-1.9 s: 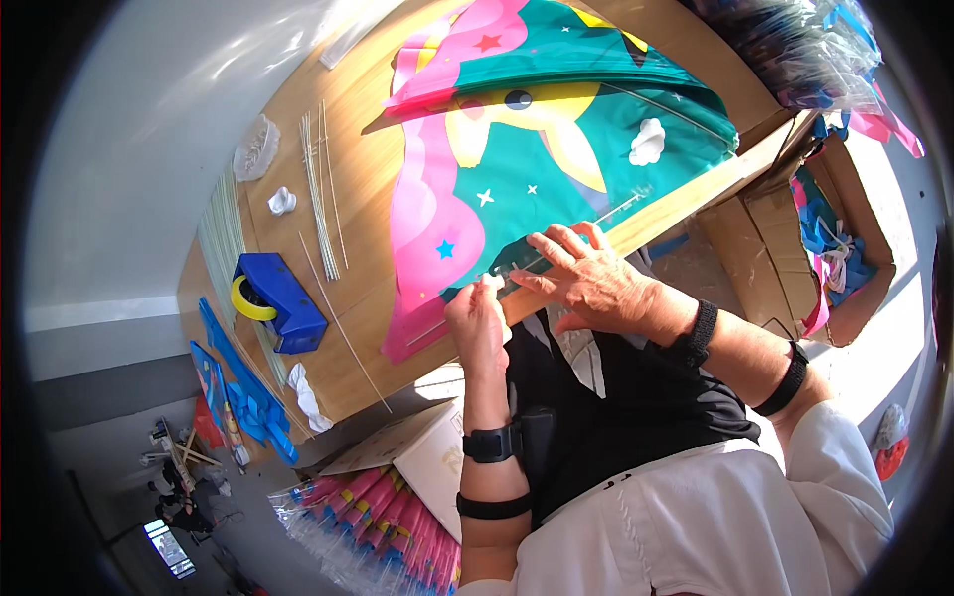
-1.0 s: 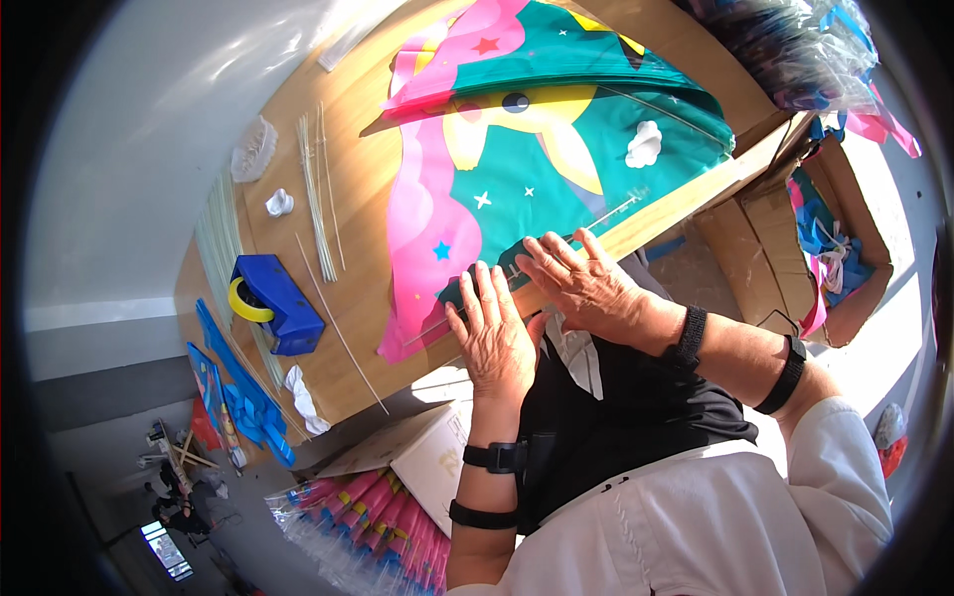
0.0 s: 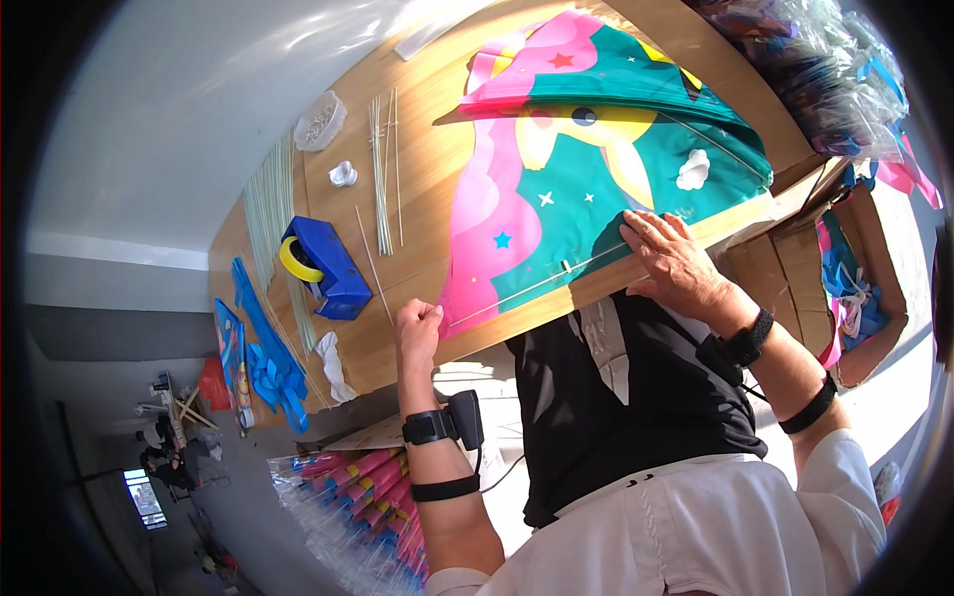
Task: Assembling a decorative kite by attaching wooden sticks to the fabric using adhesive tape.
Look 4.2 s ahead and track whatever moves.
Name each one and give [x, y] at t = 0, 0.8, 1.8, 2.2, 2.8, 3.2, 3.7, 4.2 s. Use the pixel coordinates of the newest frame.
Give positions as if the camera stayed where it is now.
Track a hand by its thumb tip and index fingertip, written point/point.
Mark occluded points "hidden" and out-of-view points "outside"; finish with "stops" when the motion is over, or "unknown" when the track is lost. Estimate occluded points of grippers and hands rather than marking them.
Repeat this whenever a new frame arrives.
teal and pink kite fabric: [578, 201] [547, 242] [592, 92] [602, 88] stops
thin stick with plastic connector: hidden hidden hidden hidden [553, 246] [569, 258] [566, 263] [573, 258]
left hand: [441, 308]/[437, 313] [378, 287]/[391, 295] [434, 248]/[428, 250] [402, 226]/[398, 231] [454, 326]/[454, 324] [488, 318]/[485, 310] [533, 329]/[492, 299] [535, 324]/[491, 294]
right hand: [634, 292]/[627, 231] [641, 228]/[642, 222] [662, 110]/[678, 111] [678, 88]/[689, 78] [613, 221]/[602, 198] [627, 234]/[631, 231] [635, 229]/[637, 224] [634, 230]/[637, 223]

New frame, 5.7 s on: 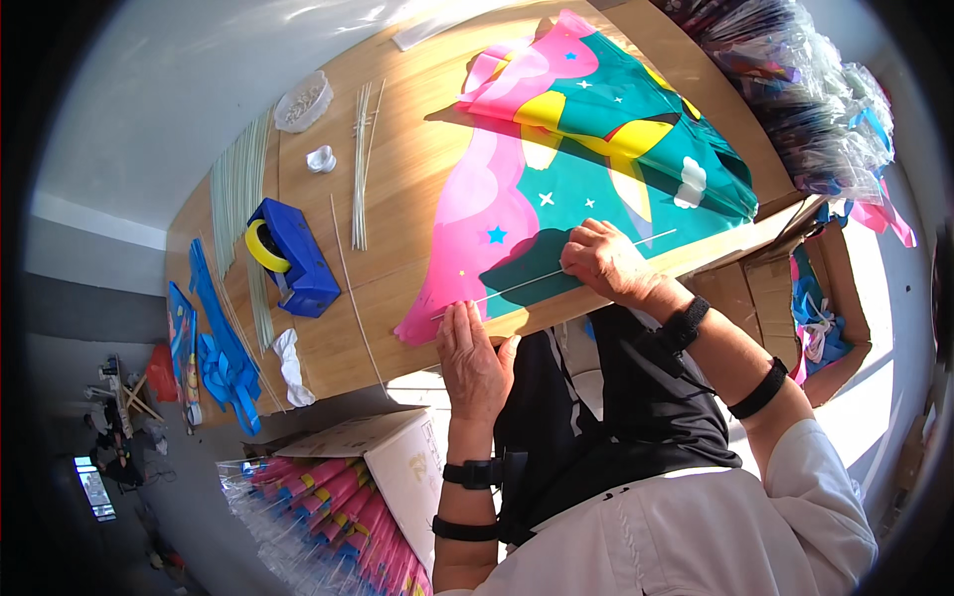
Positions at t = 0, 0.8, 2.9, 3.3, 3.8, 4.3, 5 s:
long strip of clear tape: hidden hidden [297, 276] [341, 387] [371, 403] stops
left hand: [514, 339]/[467, 304] [509, 337]/[468, 302] [293, 272]/[294, 278] [393, 458]/[396, 467] [450, 510]/[450, 513] [463, 505]/[462, 506] [469, 506]/[468, 505]
right hand: [571, 270]/[576, 266] [570, 268]/[575, 264] [404, 423]/[411, 431] [400, 424]/[406, 430] [415, 411]/[427, 419] [388, 330]/[398, 339] [313, 300]/[317, 297]

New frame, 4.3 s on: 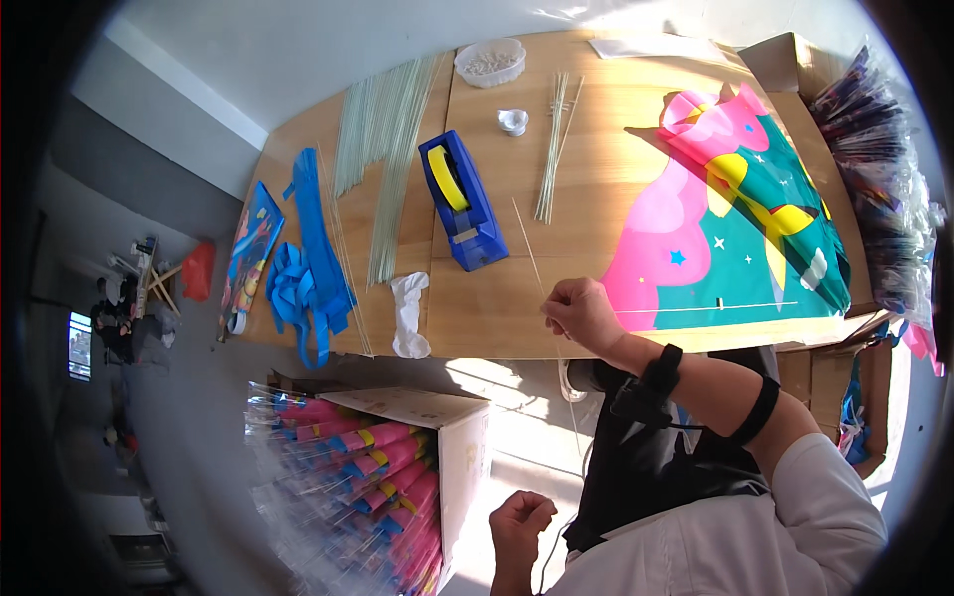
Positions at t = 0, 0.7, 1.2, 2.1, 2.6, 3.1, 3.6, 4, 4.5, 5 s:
long strip of clear tape: [495, 372] [505, 371] [502, 372] [514, 383] [629, 336] [718, 337] [727, 309] [709, 302] stops
left hand: [550, 504]/[548, 505] [547, 507]/[545, 505] [540, 505]/[538, 504] [524, 509]/[522, 505] [519, 457]/[516, 456] [584, 368]/[582, 370] [583, 316]/[586, 316] [570, 311]/[568, 314] [567, 308]/[567, 310] [575, 305]/[571, 308]
right hand: [546, 308]/[552, 320] [474, 250]/[477, 248] [472, 246]/[479, 253] [474, 260]/[479, 262] [732, 226]/[737, 228] [820, 318]/[819, 319] [813, 303]/[818, 311] [799, 299]/[802, 303] [803, 297]/[805, 301] [793, 297]/[797, 302]

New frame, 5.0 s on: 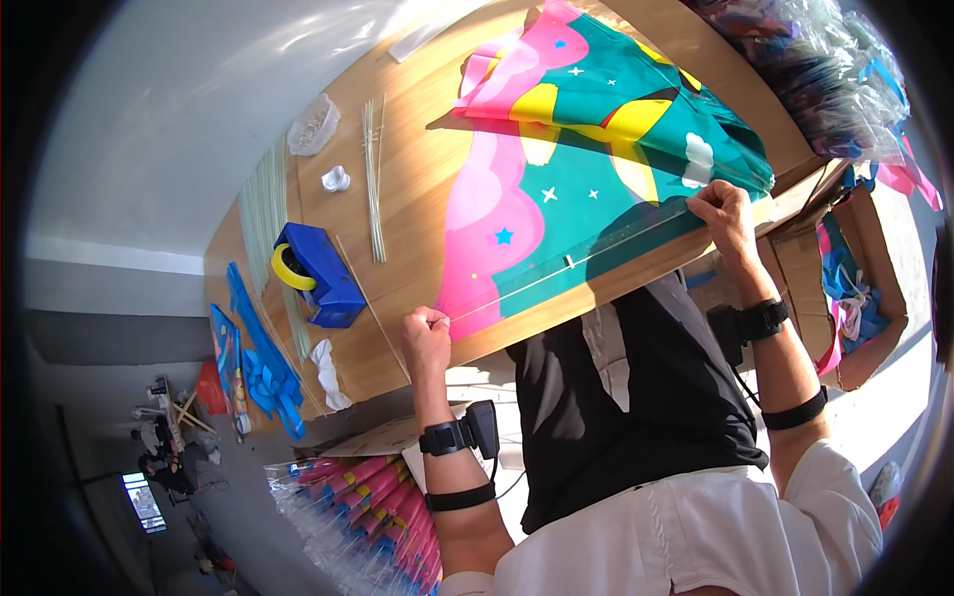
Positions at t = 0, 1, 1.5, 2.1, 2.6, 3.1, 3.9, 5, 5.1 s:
left hand: [445, 316]/[444, 319] [441, 321]/[438, 322] [442, 320]/[439, 322] [445, 318]/[443, 320] [447, 317]/[446, 320] [448, 318]/[438, 318] [434, 323]/[420, 326] [313, 310]/[315, 310] [314, 304]/[315, 306]
right hand: [690, 201]/[699, 204] [685, 210]/[696, 213] [684, 212]/[696, 215] [688, 212]/[701, 216] [690, 209]/[703, 213] [689, 208]/[704, 213] [699, 203]/[713, 195] [619, 217]/[623, 197] [621, 213]/[627, 194]

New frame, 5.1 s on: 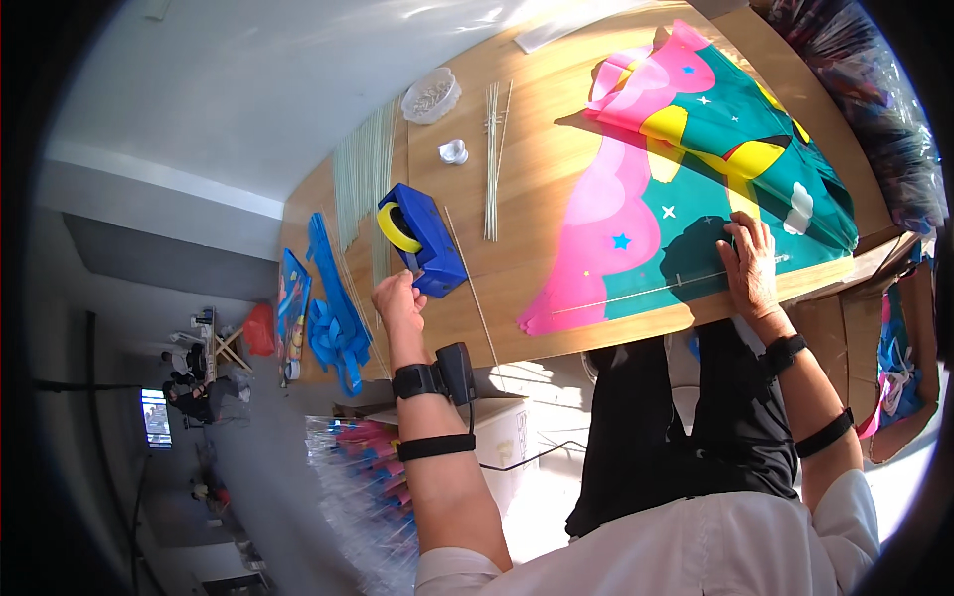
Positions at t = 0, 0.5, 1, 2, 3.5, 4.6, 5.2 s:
short piece of clear tape: [416, 276] [420, 280] [450, 303] [413, 280] [614, 292] [682, 270] [671, 281]
left hand: [407, 270]/[407, 272] [409, 280]/[404, 285] [446, 292]/[447, 298] [402, 272]/[379, 273] [595, 296]/[585, 286] [653, 266]/[649, 269] [648, 261]/[642, 260]

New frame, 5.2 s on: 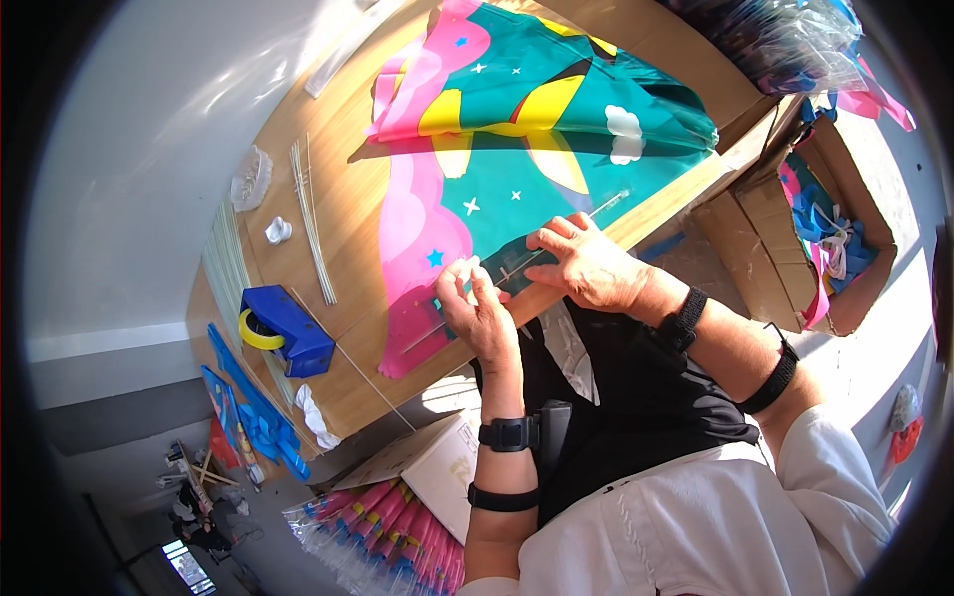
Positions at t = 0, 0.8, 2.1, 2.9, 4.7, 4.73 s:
left hand: [471, 264]/[468, 264] [469, 278]/[493, 283] [468, 272]/[493, 283] [468, 272]/[495, 286] [485, 280]/[475, 268] [484, 277]/[475, 266]
right hand: [551, 284]/[540, 275] [554, 311]/[520, 257] [557, 309]/[520, 257] [561, 307]/[519, 255] [552, 291]/[511, 285] [552, 290]/[510, 285]

